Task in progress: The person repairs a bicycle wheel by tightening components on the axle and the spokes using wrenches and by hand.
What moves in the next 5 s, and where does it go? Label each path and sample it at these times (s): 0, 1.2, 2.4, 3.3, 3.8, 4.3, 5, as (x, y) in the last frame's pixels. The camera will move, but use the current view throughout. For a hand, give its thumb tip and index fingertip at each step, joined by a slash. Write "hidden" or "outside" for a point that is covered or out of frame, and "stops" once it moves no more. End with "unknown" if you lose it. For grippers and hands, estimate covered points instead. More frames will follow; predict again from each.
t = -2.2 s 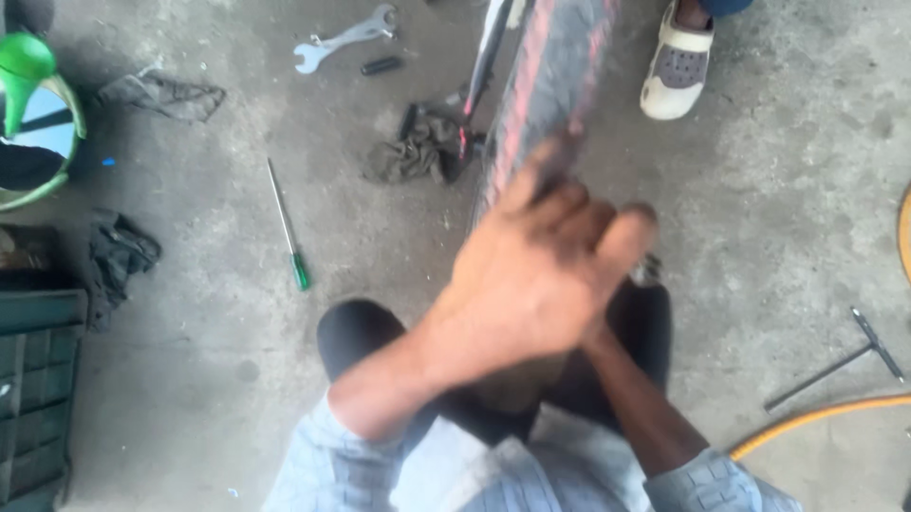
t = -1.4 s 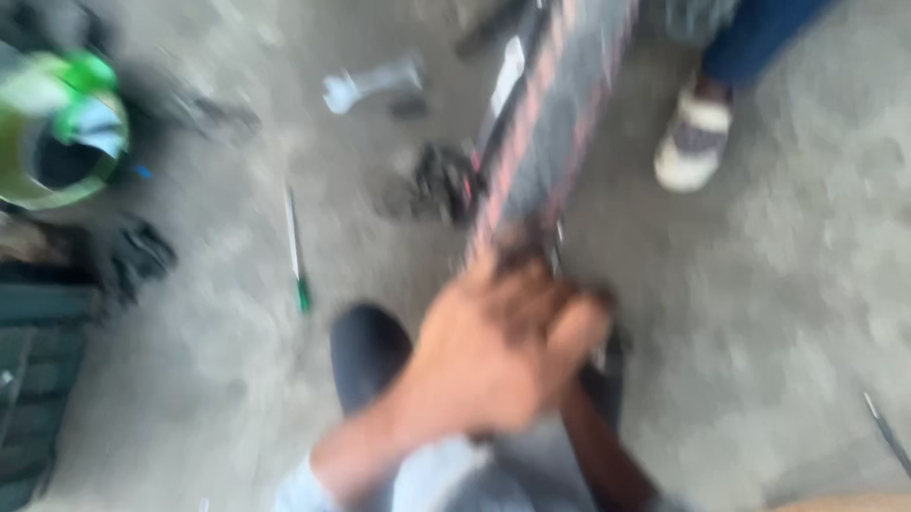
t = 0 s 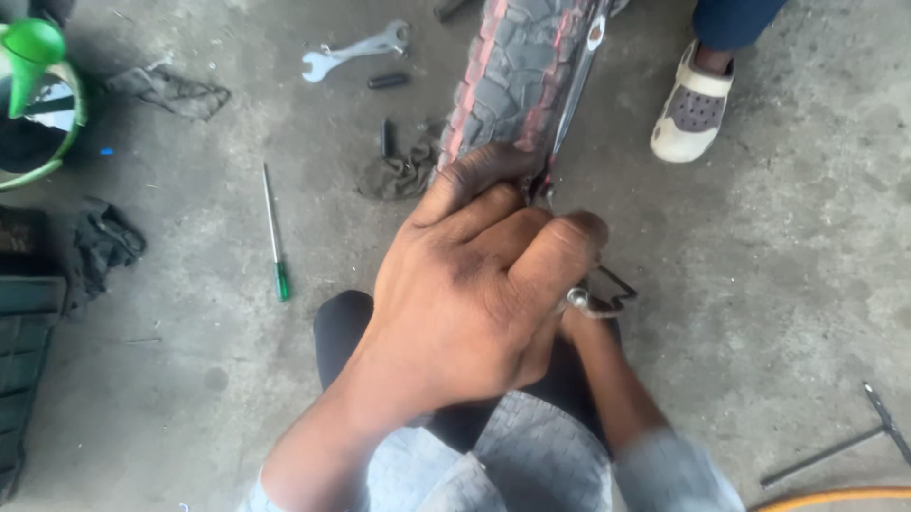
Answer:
silver ring wrench: hidden hidden (621, 260) (529, 324) (574, 225) (632, 98) hidden
bent black wire stay: (612, 292) (606, 285) (597, 273) (590, 278) (605, 262) (591, 261) (614, 229)
left hand: (561, 271)/(585, 235) (547, 263)/(575, 240) (547, 263)/(574, 226) (543, 275)/(570, 227) (549, 255)/(561, 227) (523, 261)/(558, 227) (547, 223)/(569, 202)
right hand: (549, 254)/(541, 251) (563, 266)/(550, 251) (635, 204)/(594, 201) (570, 225)/(564, 244) (548, 195)/(542, 185) (607, 149)/(606, 124) (567, 138)/(562, 138)

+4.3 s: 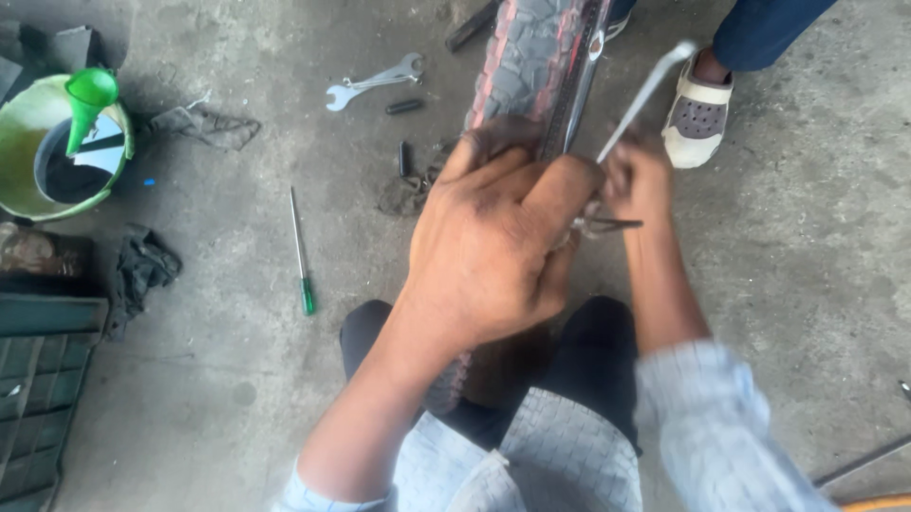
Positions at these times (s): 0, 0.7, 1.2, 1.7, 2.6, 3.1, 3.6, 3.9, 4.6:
silver ring wrench: (638, 107) hidden hidden (568, 333) hidden hidden hidden hidden (577, 279)
bent black wire stay: (612, 225) (631, 193) (645, 169) (628, 198) (622, 220) (621, 215) (613, 219) (616, 213) (612, 210)
left hand: (550, 232)/(581, 195) (571, 194)/(590, 169) (593, 145)/(617, 111) (573, 197)/(602, 156) (576, 207)/(590, 176) (569, 212)/(590, 176) (551, 224)/(580, 182) (566, 205)/(590, 173) (564, 208)/(575, 182)
right hand: (617, 154)/(615, 132) (578, 149)/(573, 150) (558, 306)/(542, 304) (585, 301)/(567, 288) (572, 155)/(564, 152) (560, 207)/(558, 204) (571, 200)/(577, 205) (742, 219)/(718, 240) (596, 200)/(587, 198)

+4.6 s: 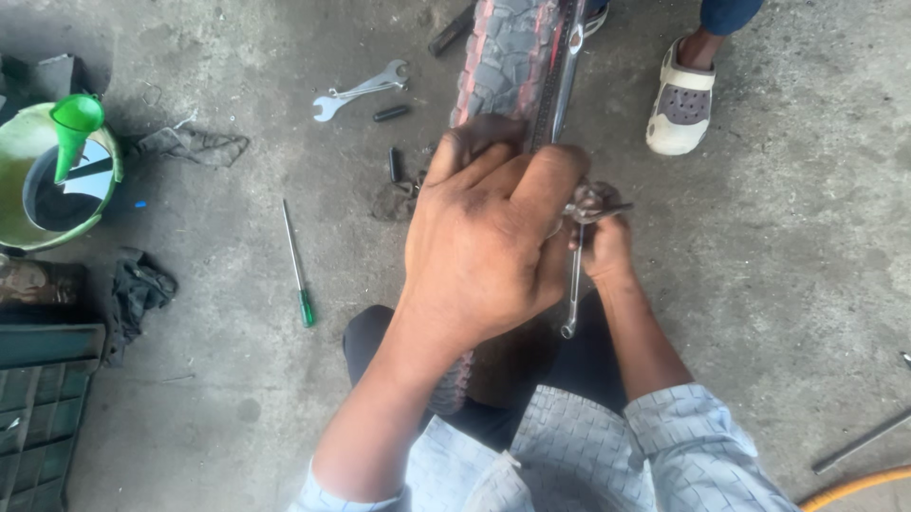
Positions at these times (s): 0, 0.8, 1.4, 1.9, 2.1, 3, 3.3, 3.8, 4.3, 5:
silver ring wrench: (575, 277) hidden hidden hidden hidden hidden (548, 263) stops
bent black wire stay: (605, 209) (609, 212) (622, 199) (618, 199) (613, 204) (639, 178) (624, 266) (637, 304) (612, 323) (615, 329)
left hand: (557, 210)/(566, 183) (561, 214)/(574, 180) (576, 197)/(585, 163) (576, 194)/(580, 159) (573, 212)/(567, 176) (670, 218)/(669, 174) (732, 391)/(755, 382) (693, 454)/(717, 444) (614, 438)/(623, 421) (622, 449)/(639, 436)
right hand: (589, 197)/(580, 196) (582, 231)/(569, 233) (575, 276)/(568, 276) (574, 232)/(569, 229) (581, 189)/(573, 188) (567, 179)/(557, 185) (552, 178)/(547, 180) (560, 175)/(550, 179) (563, 171)/(554, 180) (570, 209)/(563, 227)

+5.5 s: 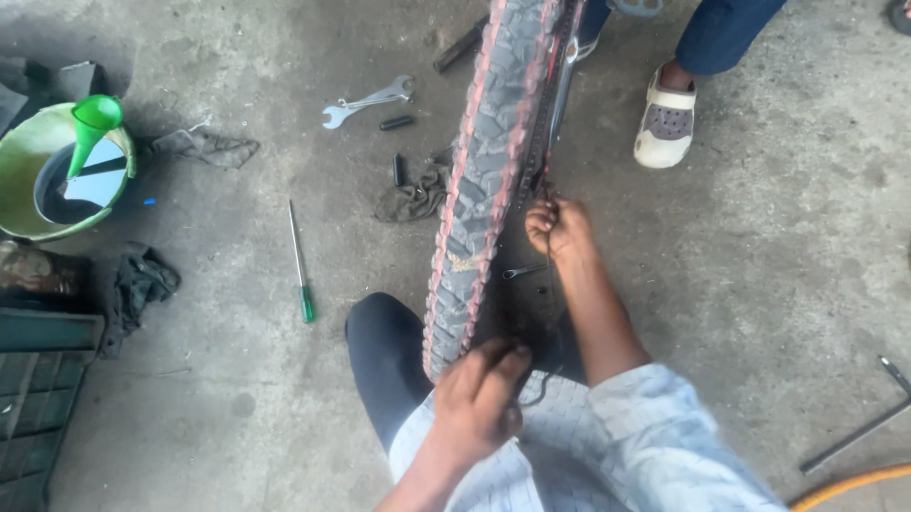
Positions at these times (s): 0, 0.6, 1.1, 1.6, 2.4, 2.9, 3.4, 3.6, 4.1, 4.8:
bent black wire stay: (555, 320) (629, 321) (669, 373) hidden hidden hidden hidden hidden hidden hidden
small dark axle nut: (542, 290) (542, 290) (542, 290) (542, 290) (542, 290) (546, 246) (550, 202) hidden hidden hidden
left hand: (527, 403)/(537, 373) (598, 442)/(622, 413) (790, 505)/(823, 469) (24, 55)/(0, 58) (495, 333)/(433, 288) (486, 335)/(424, 299) stops
right hand: (549, 190)/(551, 198) (612, 190)/(602, 191) (832, 239)/(830, 220) (774, 268)/(764, 262) (572, 251)/(574, 249) (550, 236)/(551, 230) (559, 199)/(559, 187) stops

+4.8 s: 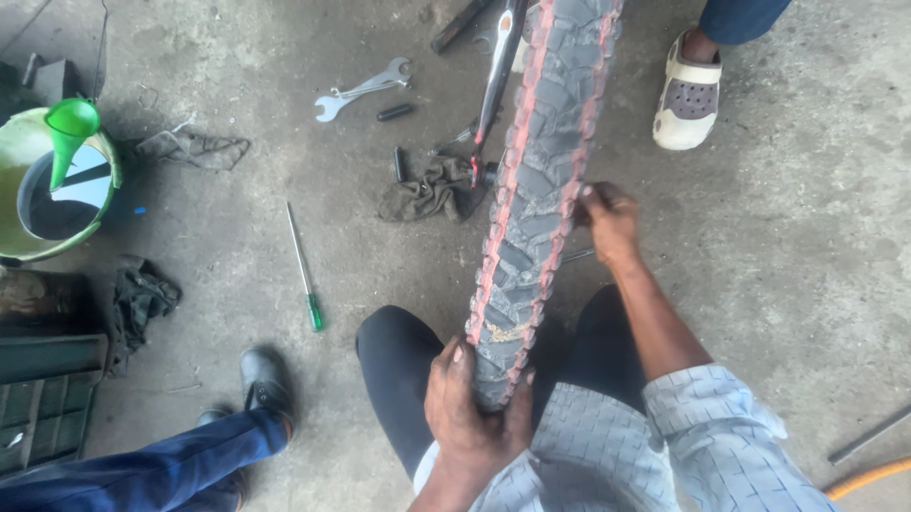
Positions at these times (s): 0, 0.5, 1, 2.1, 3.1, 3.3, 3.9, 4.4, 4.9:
silver ring wrench: (576, 256) (576, 256) (576, 256) (576, 256) (576, 256) hidden hidden hidden (633, 220)
left hand: (524, 370)/(458, 349) (523, 372)/(457, 353) (520, 370)/(454, 349) (524, 372)/(457, 351) (475, 372)/(407, 320) (417, 359)/(412, 309) (542, 435)/(487, 368) (526, 431)/(472, 377) (513, 417)/(462, 363)
right hand: (583, 189)/(578, 187) (577, 197)/(578, 185) (581, 178)/(572, 192) (579, 194)/(577, 185) (590, 174)/(574, 190) (592, 192)/(582, 185) (606, 205)/(598, 194) (557, 244)/(563, 236) (633, 194)/(625, 179)

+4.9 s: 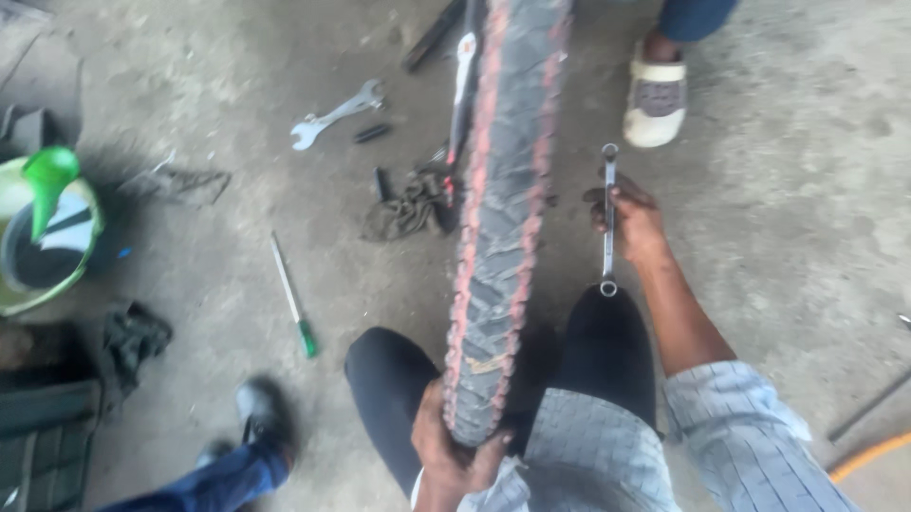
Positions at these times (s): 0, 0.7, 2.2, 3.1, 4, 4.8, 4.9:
silver ring wrench: (609, 220) (624, 223) (562, 280) hidden (594, 252) (609, 202) (609, 202)
right hand: (609, 194)/(600, 179) (651, 183)/(636, 170) (579, 248)/(580, 245) (581, 115)/(580, 115) (630, 258)/(624, 246) (723, 128)/(676, 121) (696, 99)/(681, 86)

